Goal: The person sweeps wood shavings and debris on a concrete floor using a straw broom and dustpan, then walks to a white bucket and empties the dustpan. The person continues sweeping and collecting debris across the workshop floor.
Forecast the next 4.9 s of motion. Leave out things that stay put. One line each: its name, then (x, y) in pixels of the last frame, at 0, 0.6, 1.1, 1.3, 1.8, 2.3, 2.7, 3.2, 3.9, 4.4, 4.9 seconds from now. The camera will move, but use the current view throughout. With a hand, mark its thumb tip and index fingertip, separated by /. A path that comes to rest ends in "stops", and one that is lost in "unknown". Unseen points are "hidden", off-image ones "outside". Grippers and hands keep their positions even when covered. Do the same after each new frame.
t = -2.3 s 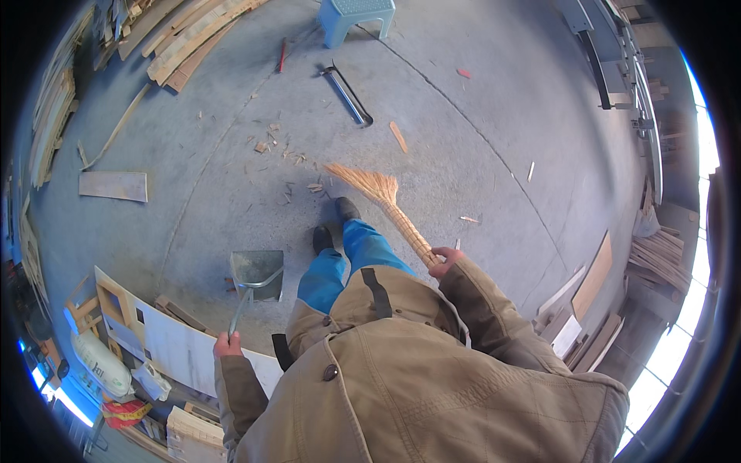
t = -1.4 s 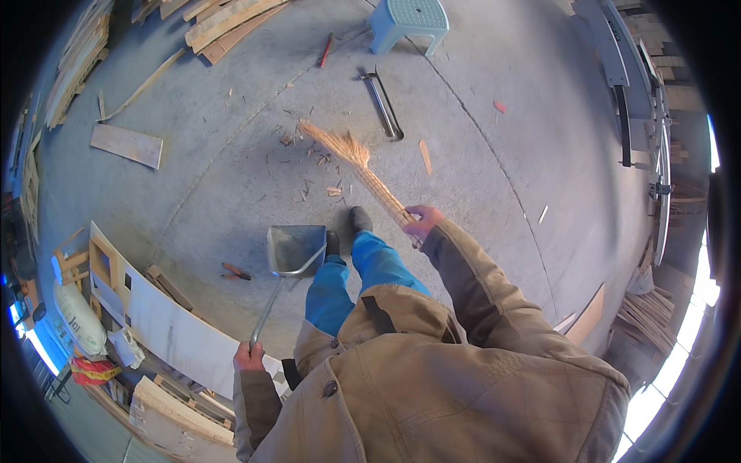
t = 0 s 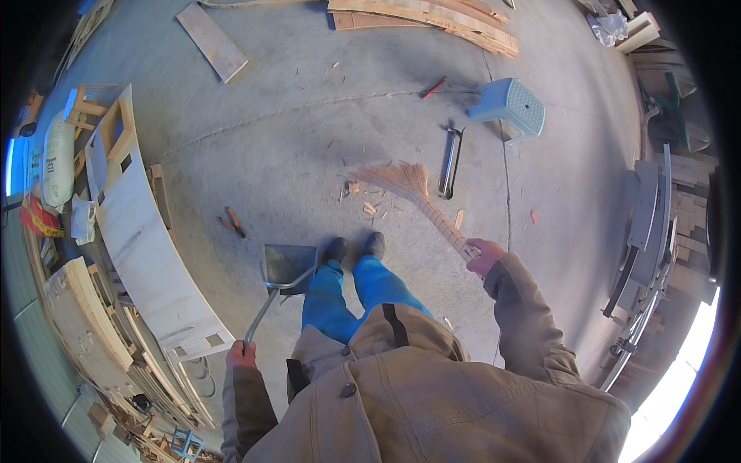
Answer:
straw broom: (418, 199) (359, 145) (403, 201) (395, 195) (342, 183) (411, 209) (437, 188) (363, 194) (419, 205) (449, 200) (426, 222)
long-handled metal dustpan: (288, 270) (290, 257) (285, 254) (285, 256) (282, 261) (284, 260) (298, 247) (295, 241) (282, 270) (309, 240) (348, 213)
pile of wood shavings: (365, 197) (361, 194) (357, 207) (350, 203) (350, 203) (355, 219) (371, 195) (371, 195) (355, 210) (381, 193) (397, 202)
left hand: (251, 343)/(248, 351) (256, 348)/(253, 355) (257, 342)/(254, 346) (258, 339)/(254, 344) (258, 343)/(252, 347) (258, 334)/(252, 339) (262, 313)/(255, 319) (258, 317)/(251, 326) (258, 328)/(251, 335) (271, 306)/(260, 311) (285, 277)/(272, 282)
right hand: (470, 267)/(470, 242) (399, 199)/(396, 179) (469, 266)/(463, 241) (463, 266)/(459, 236) (407, 233)/(398, 216) (479, 274)/(472, 249) (475, 258)/(478, 235) (431, 267)/(420, 246) (481, 286)/(473, 264) (470, 276)/(476, 254) (431, 288)/(434, 270)

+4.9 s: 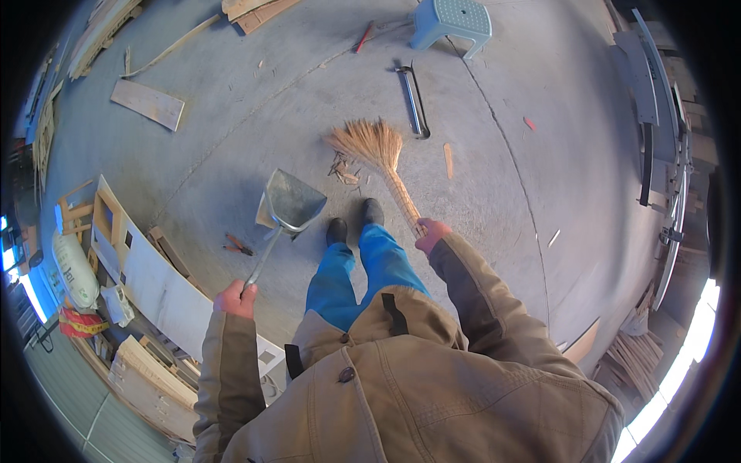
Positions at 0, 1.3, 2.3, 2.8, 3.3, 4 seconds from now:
straw broom: (389, 175) (375, 227) (430, 245) (349, 228) (326, 233) (338, 229)
long-handled metal dustpan: (291, 204) (288, 204) (316, 196) (311, 193) (302, 192) (301, 189)
pile of wood shavings: (345, 169) (335, 185) (360, 194) (346, 190) (331, 191) (311, 193)
left hand: (253, 288)/(246, 295) (260, 235)/(246, 233) (292, 189)/(277, 184) (287, 191)/(273, 186) (277, 191)/(263, 186) (265, 194)/(252, 190)
right hand: (419, 243)/(420, 220) (383, 314)/(393, 292) (399, 306)/(412, 296) (333, 284)/(346, 271) (345, 305)/(345, 287) (343, 298)/(349, 282)

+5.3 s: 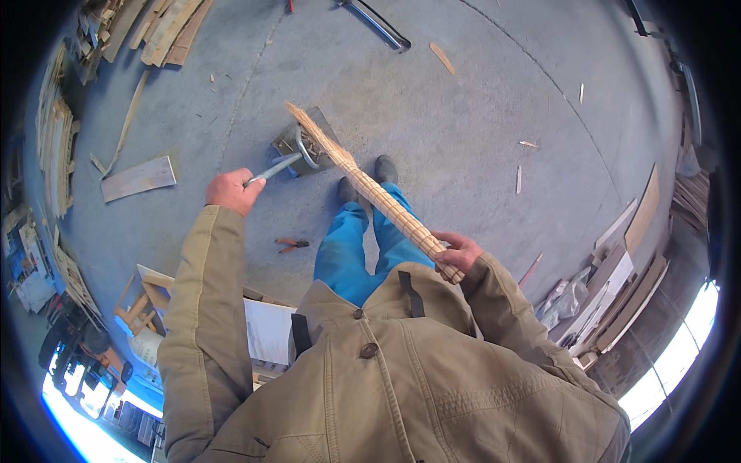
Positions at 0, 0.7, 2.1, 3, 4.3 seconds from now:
straw broom: (355, 176) (352, 178) (391, 161) (334, 105) (201, 82)
long-handled metal dustpan: (304, 145) (312, 145) (276, 161) (200, 168) (126, 166)
pile of wood shavings: (309, 148) (313, 148) (261, 181) (170, 198) (107, 182)
left hand: (263, 181)/(247, 188) (267, 181)/(252, 188) (229, 270)/(230, 283) (171, 266)/(173, 281) (114, 204)/(114, 216)
right hand: (440, 257)/(430, 236) (428, 253)/(419, 234) (491, 252)/(482, 224) (426, 194)/(427, 165) (218, 129)/(238, 108)

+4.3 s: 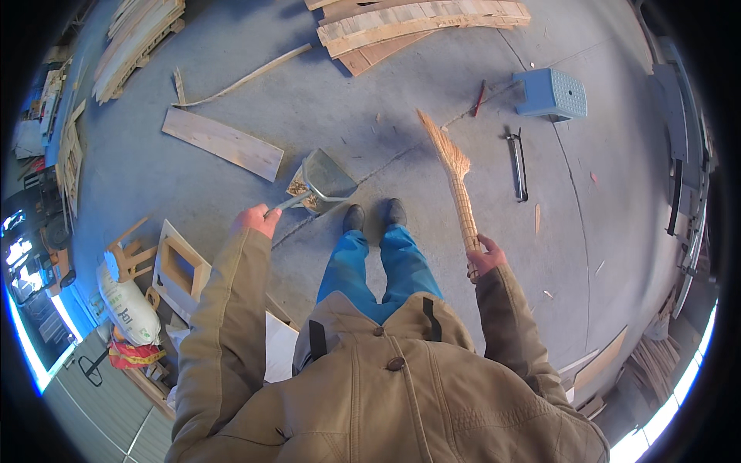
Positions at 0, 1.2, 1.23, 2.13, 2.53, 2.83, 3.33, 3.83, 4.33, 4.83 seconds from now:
straw broom: (457, 185) (452, 181) (452, 182) (434, 182) (382, 206) (405, 199) (388, 210) (402, 181) (393, 175) (431, 189)
long-handled metal dustpan: (321, 183) (339, 149) (339, 150) (331, 155) (320, 157) stops
pile of wood shavings: (303, 193) (321, 159) (321, 159) (316, 165) (309, 169) stops
left hand: (278, 212)/(265, 221) (293, 158)/(275, 166) (292, 160)/(274, 168) (282, 158)/(266, 164) (279, 162)/(263, 169) (275, 167)/(258, 176) stops
right hand: (470, 254)/(477, 238) (457, 252)/(466, 240) (458, 253)/(466, 240) (428, 259)/(439, 242) (422, 299)/(427, 278) (430, 290)/(437, 268) (421, 298)/(426, 275) (434, 278)/(436, 254) (440, 266)/(434, 243) (454, 293)/(457, 269)

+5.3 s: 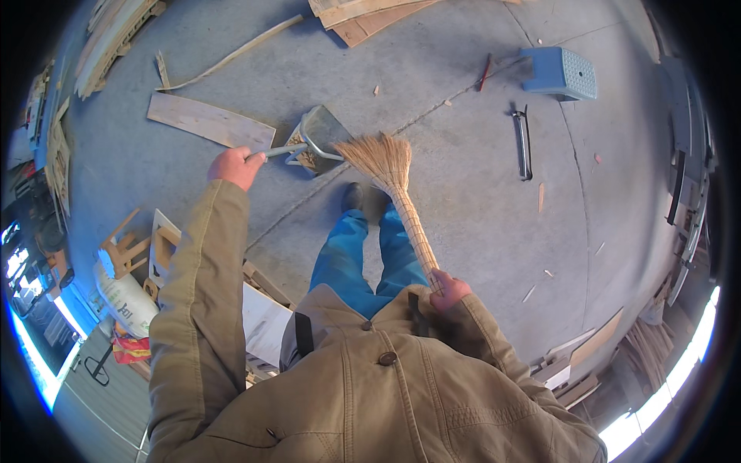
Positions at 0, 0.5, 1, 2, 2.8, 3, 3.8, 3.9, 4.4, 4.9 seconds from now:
straw broom: (399, 197) (437, 197) (447, 225) (507, 275) (541, 288) (558, 284) (610, 245) (615, 237) (616, 218) (619, 227)
long-handled metal dustpan: (318, 141) (323, 144) (345, 150) (551, 170) (596, 194) (610, 201) (630, 179) (631, 177) (628, 175) (623, 177)
pile of wood shavings: (302, 155) (305, 157) (329, 159) (539, 169) (590, 194) (605, 203) (628, 181) (628, 180) (626, 177) (621, 180)
left hand: (264, 156)/(247, 167) (262, 157)/(247, 166) (260, 188)/(241, 199) (456, 134)/(429, 142) (597, 146)/(590, 143) (619, 165)/(613, 163) (629, 167)/(626, 166) stops
right hand: (435, 294)/(437, 269) (462, 302)/(470, 280) (451, 318)/(457, 313) (465, 333)/(465, 333) (502, 329)/(497, 332) (526, 328)/(521, 330) (601, 295)/(596, 295) (607, 284)/(601, 285) (610, 259)/(605, 260) (613, 278)/(609, 275)

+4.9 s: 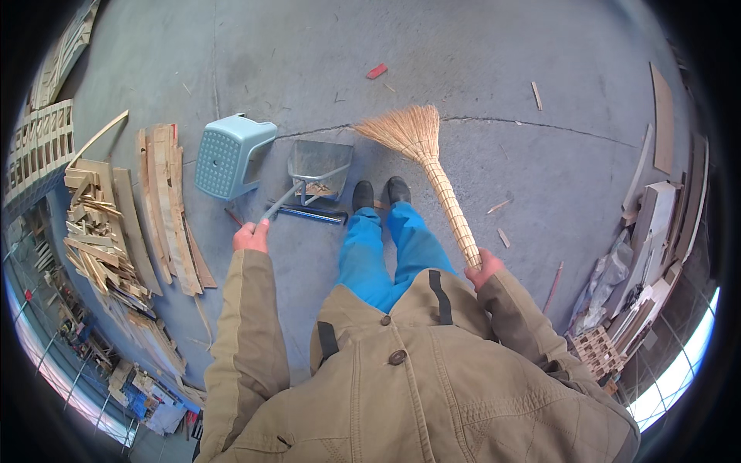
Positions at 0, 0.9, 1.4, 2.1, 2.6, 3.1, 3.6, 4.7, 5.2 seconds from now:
straw broom: (432, 168) (418, 167) (437, 193) (484, 197) (499, 172) (406, 40) (246, 22) (193, 32) (189, 50)
long-handled metal dustpan: (318, 171) (311, 178) (320, 173) (328, 171) (315, 168) (264, 153) (242, 158) (308, 63) (297, 37)
pile of wood shavings: (316, 190) (311, 195) (317, 192) (326, 188) (312, 189) (251, 172) (234, 181) (327, 66) (316, 32)
left hand: (264, 221)/(262, 235) (262, 225)/(256, 240) (257, 221)/(252, 237) (254, 221)/(250, 236) (259, 228)/(256, 240) (267, 234)/(265, 248) (279, 237)/(282, 255) (424, 96)/(451, 94) (426, 2)/outside
right hand: (467, 271)/(477, 252) (463, 277)/(473, 254) (471, 294)/(481, 276) (497, 293)/(505, 281) (525, 277)/(531, 264) (509, 115)/(512, 100) outside outside outside

